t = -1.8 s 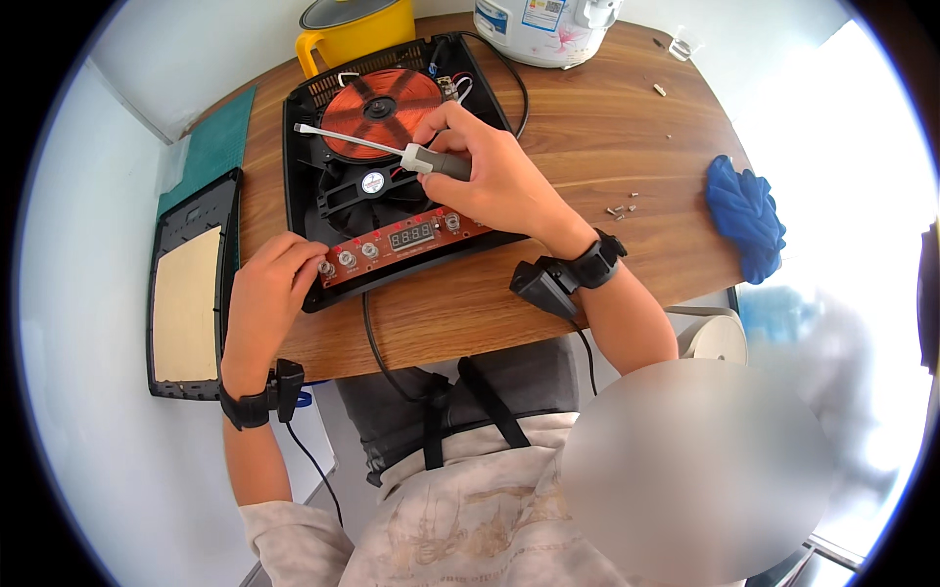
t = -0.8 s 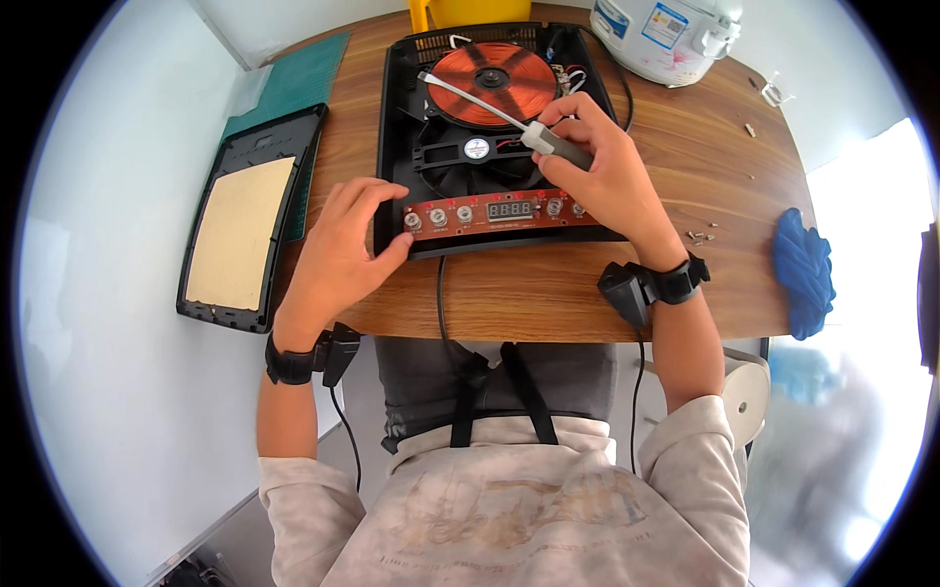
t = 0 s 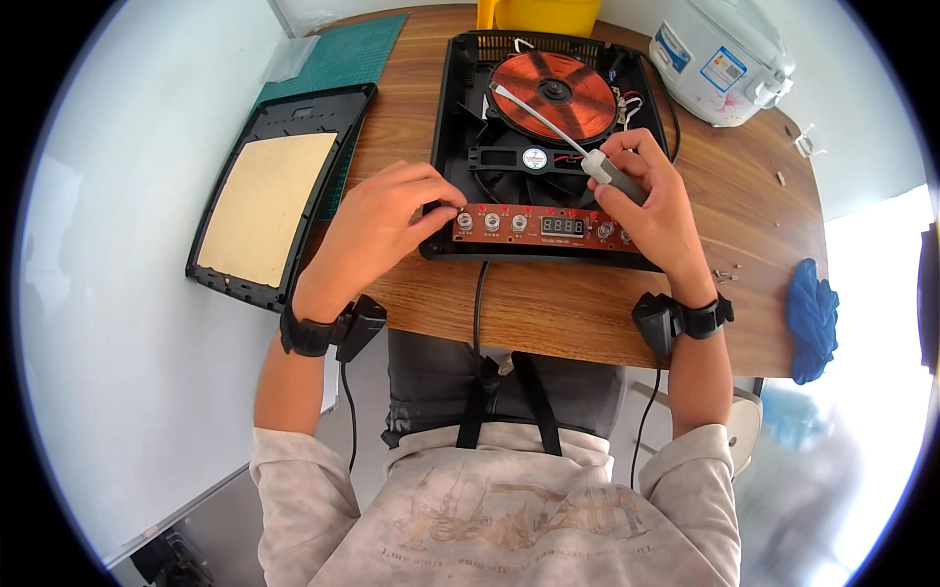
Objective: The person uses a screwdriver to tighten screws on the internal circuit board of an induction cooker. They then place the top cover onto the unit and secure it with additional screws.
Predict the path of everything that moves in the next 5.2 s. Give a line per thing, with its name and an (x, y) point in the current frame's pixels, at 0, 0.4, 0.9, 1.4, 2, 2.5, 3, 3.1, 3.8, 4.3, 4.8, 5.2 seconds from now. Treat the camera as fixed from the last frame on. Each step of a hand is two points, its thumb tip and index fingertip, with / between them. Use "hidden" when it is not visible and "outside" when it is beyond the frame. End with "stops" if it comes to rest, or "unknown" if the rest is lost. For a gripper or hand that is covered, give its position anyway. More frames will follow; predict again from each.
grey-handled screwdriver: (593, 161) (592, 163) (592, 164) (592, 165) (590, 164) (591, 170) (589, 168) (588, 168) (586, 169) (584, 159) (578, 177) (565, 182)
left hand: (444, 212)/(449, 200) (451, 209)/(452, 202) (452, 208)/(452, 200) (452, 210)/(452, 202) (448, 208)/(448, 201) (448, 214)/(450, 207) (450, 214)/(454, 205) (450, 215)/(454, 205) (441, 222)/(440, 190) (456, 232)/(455, 202) (463, 227)/(457, 197) (464, 227)/(462, 197)
right hand: (596, 187)/(607, 154) (597, 189)/(605, 154) (596, 189)/(605, 155) (596, 190)/(605, 155) (598, 191)/(606, 156) (602, 199)/(603, 160) (600, 196)/(603, 158) (599, 196)/(602, 158) (594, 196)/(601, 161) (595, 182)/(595, 158) (610, 187)/(598, 166) (617, 206)/(590, 196)

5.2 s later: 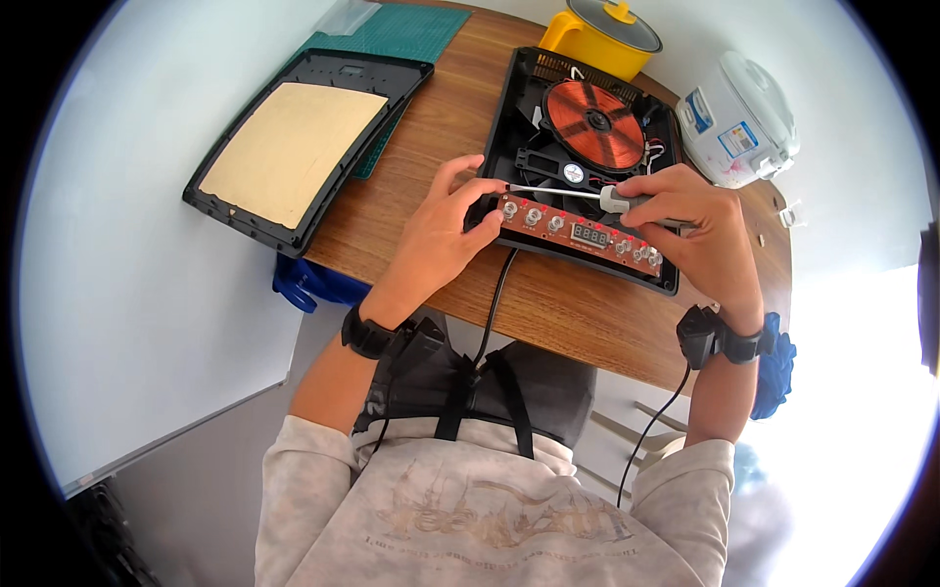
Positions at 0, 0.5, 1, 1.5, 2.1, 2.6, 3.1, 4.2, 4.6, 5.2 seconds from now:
grey-handled screwdriver: (609, 198) (607, 199) (605, 198) (589, 197) (569, 182) (549, 157) (538, 156) (561, 152) (598, 177) (596, 176)
right hand: (645, 228)/(630, 214) (649, 232)/(630, 222) (650, 228)/(635, 223) (636, 231)/(635, 229) (610, 191)/(591, 176) (578, 158)/(559, 116) (555, 154)/(558, 109) (572, 136)/(597, 105) (640, 189)/(644, 157) (642, 191)/(645, 162)

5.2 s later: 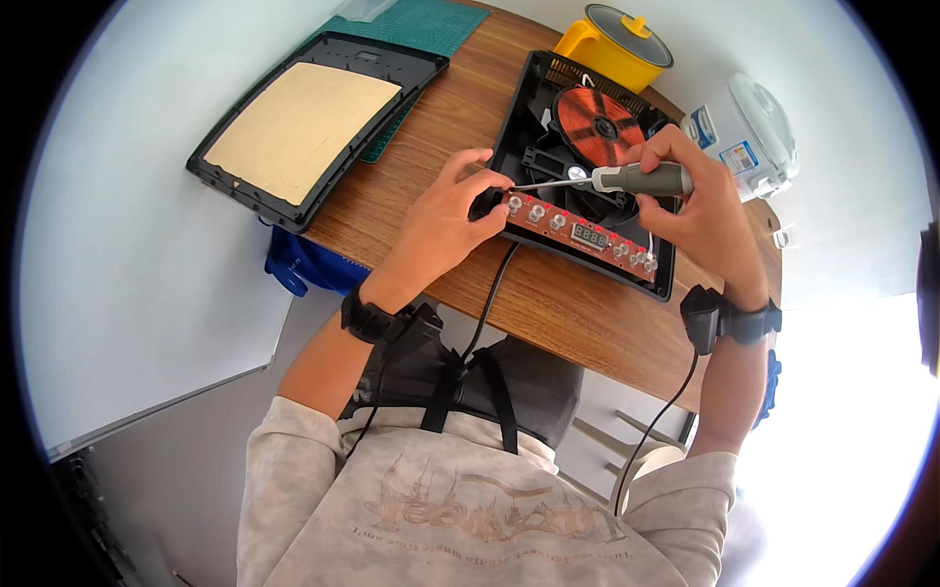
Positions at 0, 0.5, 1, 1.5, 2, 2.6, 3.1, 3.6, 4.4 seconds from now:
grey-handled screwdriver: (604, 179) (587, 146) (581, 141) (563, 166) (595, 164) (588, 146) (576, 174) (588, 153) (583, 150)
right hand: (646, 197)/(651, 169) (625, 147)/(626, 128) (618, 139)/(595, 127) (567, 136)/(600, 138) (619, 169)/(611, 148) (618, 150)/(604, 137) (587, 151)/(625, 158) (607, 155)/(610, 139) (612, 145)/(604, 135)

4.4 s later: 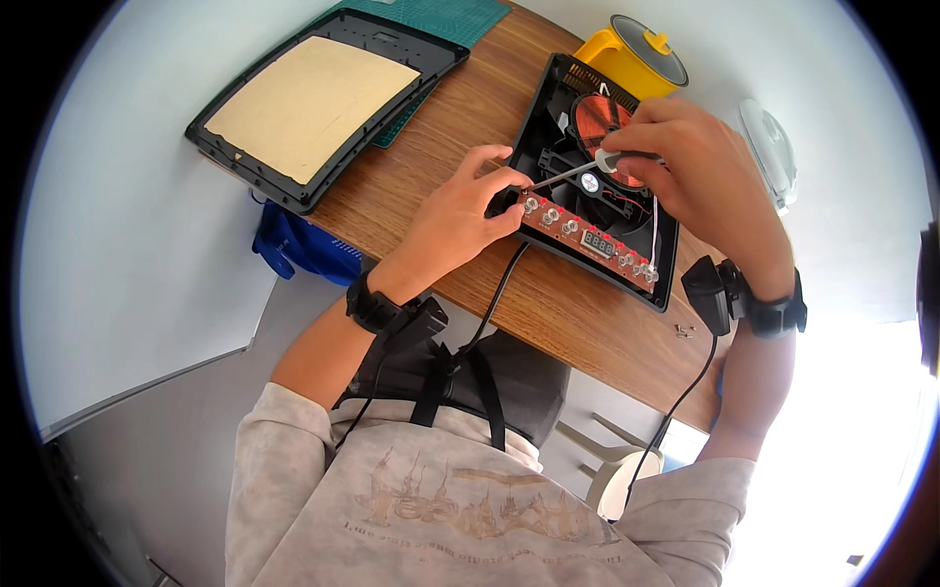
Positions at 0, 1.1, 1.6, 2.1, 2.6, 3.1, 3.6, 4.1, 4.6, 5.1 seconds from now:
grey-handled screwdriver: (605, 160) (594, 161) (585, 164) (593, 176) (623, 174) (615, 168) (600, 155) (595, 176) (612, 177) (605, 164)
right hand: (634, 159)/(628, 149) (629, 159)/(623, 153) (611, 167)/(607, 148) (594, 138)/(618, 141) (644, 189)/(639, 164) (636, 180)/(631, 158) (623, 157)/(620, 144) (601, 139)/(621, 139) (630, 185)/(636, 167) (642, 166)/(623, 153)

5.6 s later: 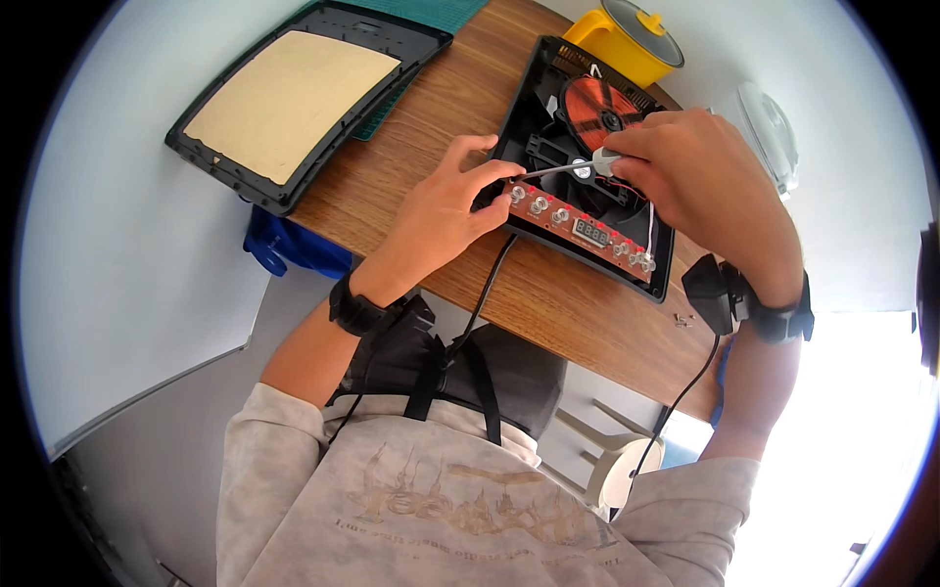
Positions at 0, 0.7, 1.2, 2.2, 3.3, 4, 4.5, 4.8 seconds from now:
grey-handled screwdriver: (604, 161) (600, 157) (606, 159) (590, 156) (604, 164) (601, 140) (602, 136) (600, 131)
right hand: (628, 160)/(636, 159) (622, 166)/(617, 143) (634, 168)/(623, 144) (627, 163)/(604, 137) (627, 180)/(618, 158) (632, 146)/(616, 136) (635, 144)/(615, 129) (639, 133)/(612, 124)

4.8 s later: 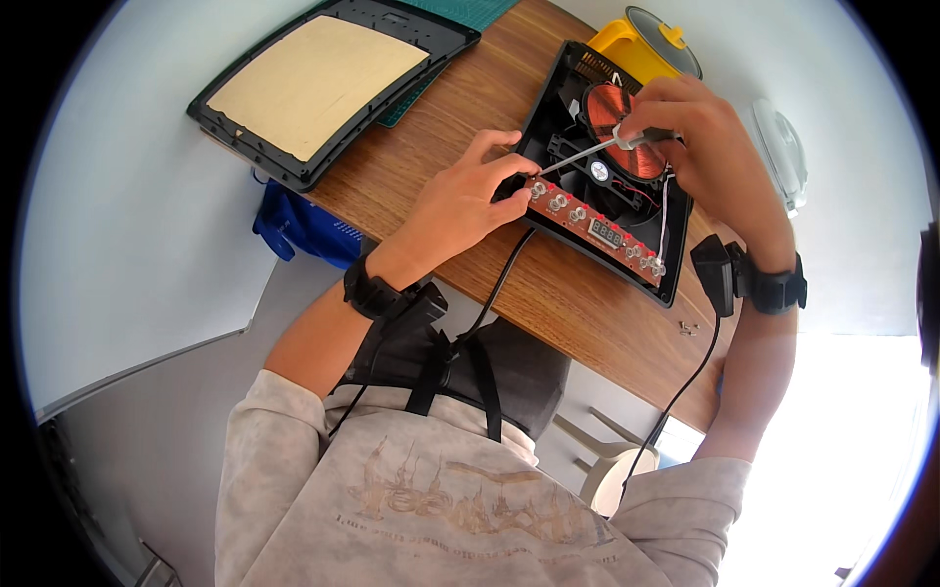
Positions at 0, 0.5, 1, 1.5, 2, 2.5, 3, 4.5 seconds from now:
grey-handled screwdriver: (624, 136) (598, 115) (607, 137) (625, 172) (638, 164) (626, 142) (615, 131) (698, 274)
right hand: (661, 142)/(636, 131) (638, 109)/(607, 106) (634, 129)/(630, 122) (634, 166)/(655, 168) (657, 179)/(647, 154) (651, 155)/(632, 125) (638, 135)/(618, 112) (708, 275)/(693, 280)

